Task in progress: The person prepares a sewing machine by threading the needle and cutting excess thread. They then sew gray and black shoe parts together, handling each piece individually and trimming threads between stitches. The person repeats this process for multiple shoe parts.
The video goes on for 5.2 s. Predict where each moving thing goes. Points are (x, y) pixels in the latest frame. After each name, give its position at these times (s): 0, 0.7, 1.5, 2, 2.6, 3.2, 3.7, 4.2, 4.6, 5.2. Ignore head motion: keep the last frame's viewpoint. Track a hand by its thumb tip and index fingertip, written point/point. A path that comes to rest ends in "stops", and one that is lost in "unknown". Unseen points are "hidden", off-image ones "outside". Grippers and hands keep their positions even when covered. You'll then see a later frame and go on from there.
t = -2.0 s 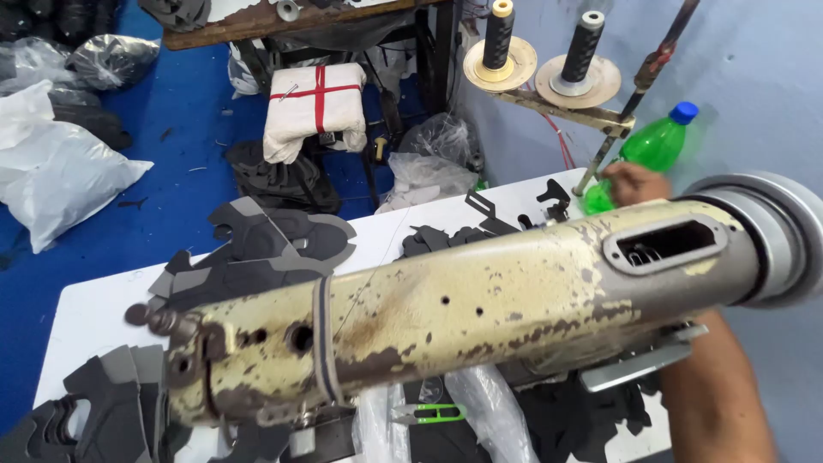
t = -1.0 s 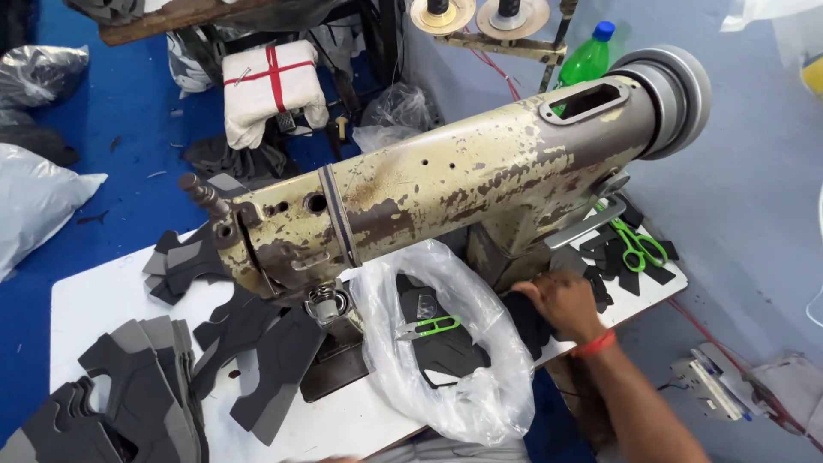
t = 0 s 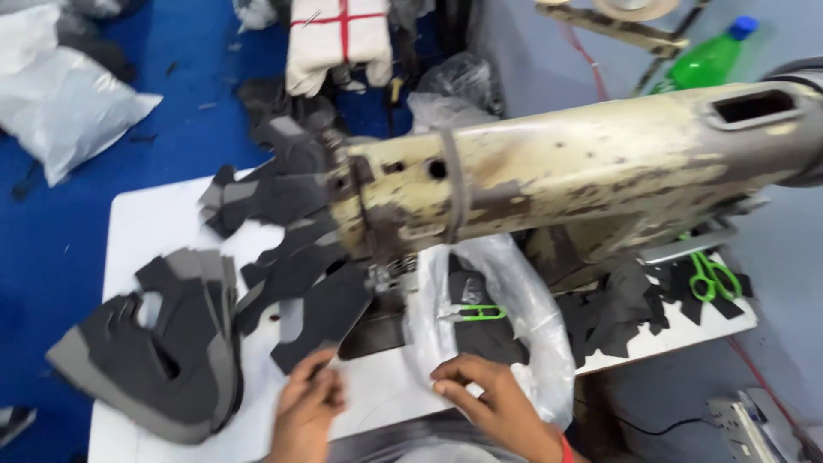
small metal bobbin with black thread: hidden (402, 371) (445, 359) (415, 377) (433, 365) (454, 352) (412, 375) (433, 373) (451, 371) (423, 373)
length of black thread: hidden hidden hidden hidden (297, 364) (244, 411) hidden hidden hidden hidden
left hand: (336, 364)/(346, 349) (346, 344)/(359, 343) outside (403, 396)/(421, 387) (106, 388)/(113, 386) outside (366, 401)/(383, 387) (231, 367)/(250, 360) outside (249, 370)/(255, 362)
right hand: (442, 384)/(440, 375) (407, 381)/(410, 358) (452, 362)/(444, 341) (421, 387)/(414, 352) (438, 373)/(437, 351) (457, 360)/(453, 342) (419, 386)/(404, 372) (423, 396)/(399, 387) (455, 376)/(446, 359) (428, 380)/(423, 350)

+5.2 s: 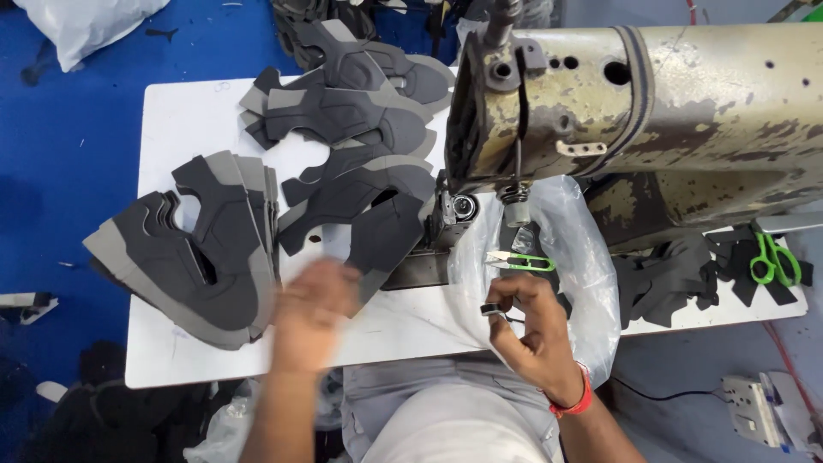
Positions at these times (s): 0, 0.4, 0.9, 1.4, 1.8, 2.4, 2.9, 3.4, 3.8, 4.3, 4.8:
small metal bobbin with black thread: (491, 310) (500, 304) (486, 302) (496, 302) (503, 302) (464, 206) (458, 207) stops
length of black thread: hidden (375, 301) (411, 309) hidden hidden hidden hidden hidden (400, 339) (321, 353) (325, 352)
left hand: (312, 289)/(317, 282) (103, 300)/(102, 287) (305, 299)/(316, 291) (414, 322)/(429, 318) (181, 270)/(191, 257) (432, 307)/(446, 306) (458, 374)/(470, 372) (443, 287)/(459, 282) (353, 319)/(365, 316) (288, 333)/(295, 332) (287, 331)/(295, 330)
right hand: (495, 318)/(497, 286) (503, 314)/(505, 297) (494, 316)/(482, 291) (459, 332)/(440, 319) (506, 305)/(498, 293) (474, 207)/(479, 214) (468, 260)/(454, 258) (460, 365)/(444, 357) (485, 217)/(488, 211) (514, 219)/(507, 211) (526, 222)/(516, 207)

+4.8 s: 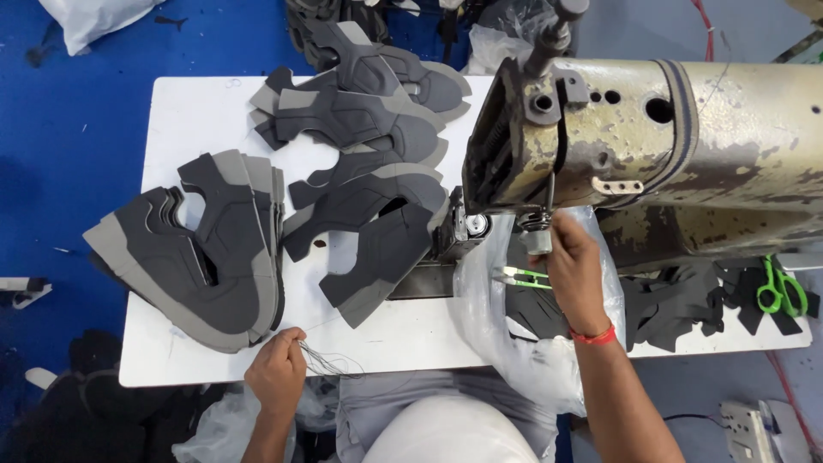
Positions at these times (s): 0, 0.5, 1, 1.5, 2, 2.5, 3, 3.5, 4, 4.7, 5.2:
green thread snips: (523, 278) (523, 278) (512, 280) (527, 272) (456, 293) (476, 318) (493, 358) (504, 350) (492, 348) (490, 345) (484, 345)
length of black thread: (327, 359) (328, 359) (329, 358) (327, 366) hidden hidden hidden (466, 348) (442, 334) (460, 356) (468, 339)
left hand: (289, 335)/(298, 335) (290, 336)/(299, 335) (291, 337)/(300, 335) (288, 359)/(297, 353) (267, 414)/(282, 407) (272, 425)/(285, 419) (399, 350)/(419, 331) (453, 405)/(453, 381) (413, 328)/(412, 316) (456, 370)/(461, 353) (458, 351)/(458, 342)
right hand: (541, 239)/(531, 224) (493, 232)/(505, 235) (502, 264)/(506, 257) (536, 281)/(534, 263) (456, 298)/(471, 282) (453, 315)/(458, 321) (455, 347)/(445, 347) (478, 325)/(470, 328) (474, 321)/(467, 325) (464, 327)/(462, 324) (466, 347)/(458, 353)

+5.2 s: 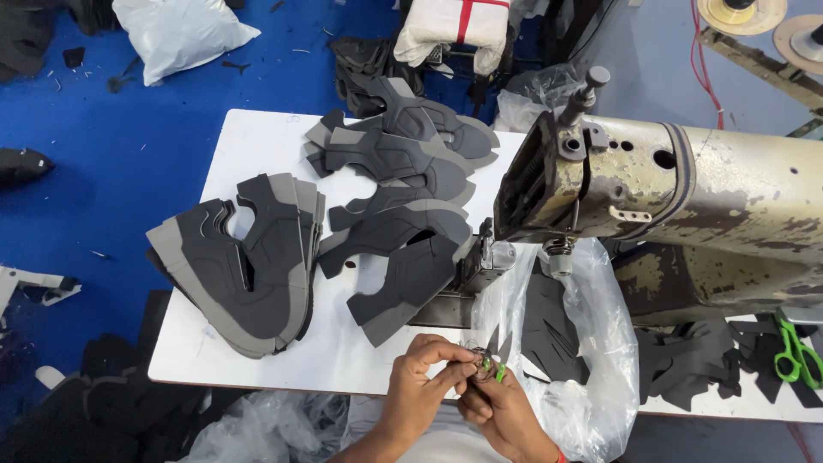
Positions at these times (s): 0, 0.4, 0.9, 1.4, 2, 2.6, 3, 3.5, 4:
green thread snips: (496, 360) (494, 373) (534, 369) (501, 388) (499, 357) (506, 390) (496, 366) (483, 390) (466, 400)
length of black thread: (478, 360) (470, 359) (469, 368) (469, 377) (468, 380) (468, 383) (468, 380) (442, 365) (421, 338)
left hand: (469, 368)/(469, 359) (465, 387)/(466, 363) (451, 379)/(449, 369) (451, 378)/(455, 370) (487, 413)/(488, 404) (457, 391)/(459, 378) (454, 386)/(461, 363) (430, 376)/(429, 371) (415, 352)/(408, 349)
right hand: (475, 370)/(467, 375) (474, 374)/(465, 385) (492, 363)/(508, 325) (482, 374)/(473, 364) (494, 369)/(483, 374) (482, 372)/(476, 368) (476, 364)/(464, 365) (469, 380)/(456, 372) (457, 393)/(449, 390)

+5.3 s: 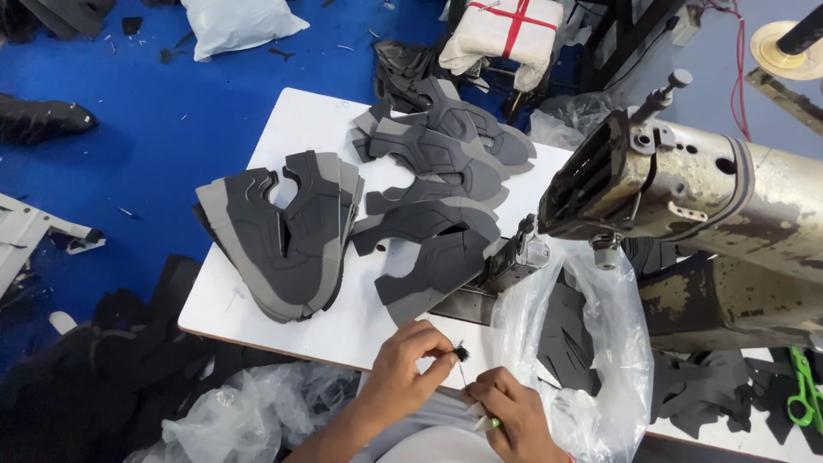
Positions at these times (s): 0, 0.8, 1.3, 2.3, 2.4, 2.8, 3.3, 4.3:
green thread snips: (486, 418) (482, 437) (490, 460) (453, 404) (447, 399) (509, 427) (619, 430) hidden
length of black thread: (460, 355) (464, 436) (451, 423) (426, 399) (430, 408) (482, 395) hidden hidden
left hand: (455, 367)/(450, 368) (458, 445)/(455, 442) (463, 459)/(456, 450) (417, 405)/(411, 400) (416, 409)/(411, 405) (479, 395)/(473, 393) (635, 417)/(631, 411) (468, 385)/(467, 378)
right hand: (491, 408)/(477, 393) (494, 439)/(475, 418) (499, 462)/(472, 439) (451, 407)/(435, 393) (448, 402)/(434, 387) (500, 421)/(486, 400) (616, 423)/(580, 420) outside/(663, 459)

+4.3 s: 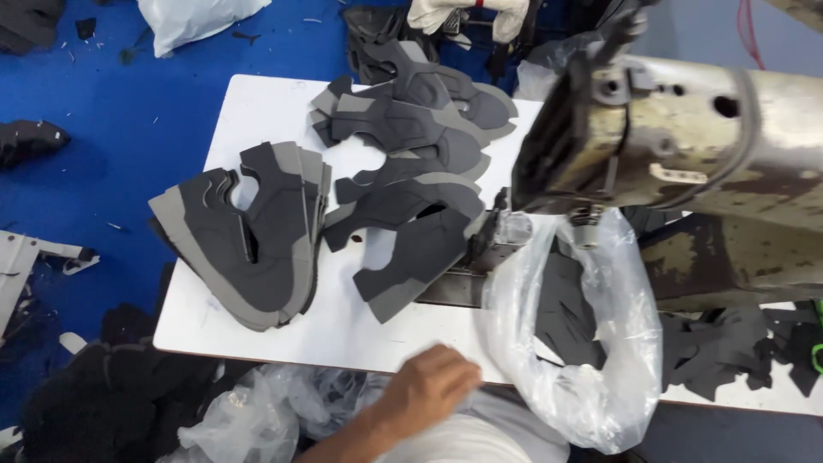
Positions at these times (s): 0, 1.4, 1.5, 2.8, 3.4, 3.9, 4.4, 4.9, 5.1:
green thread snips: hidden (653, 264) (649, 248) (535, 269) (528, 266) (525, 261) (548, 254) (543, 252) (543, 238)
gray and black shoe upper: (406, 240) (455, 178) (455, 177) (469, 238) (463, 236) stops
left hand: (473, 384)/(471, 376) (484, 179)/(496, 136) (485, 184)/(498, 137) (488, 232)/(487, 181) (482, 232)/(496, 184) (478, 225)/(504, 184) (484, 227)/(491, 197) (482, 229)/(493, 195) (481, 216)/(492, 181)
right hand: (685, 452)/(693, 430) (613, 266)/(630, 236) (606, 248)/(621, 219) (534, 253)/(527, 228) (539, 257)/(522, 231) (536, 253)/(518, 228) (526, 241)/(532, 224) (525, 241)/(528, 222) (528, 231)/(531, 218)

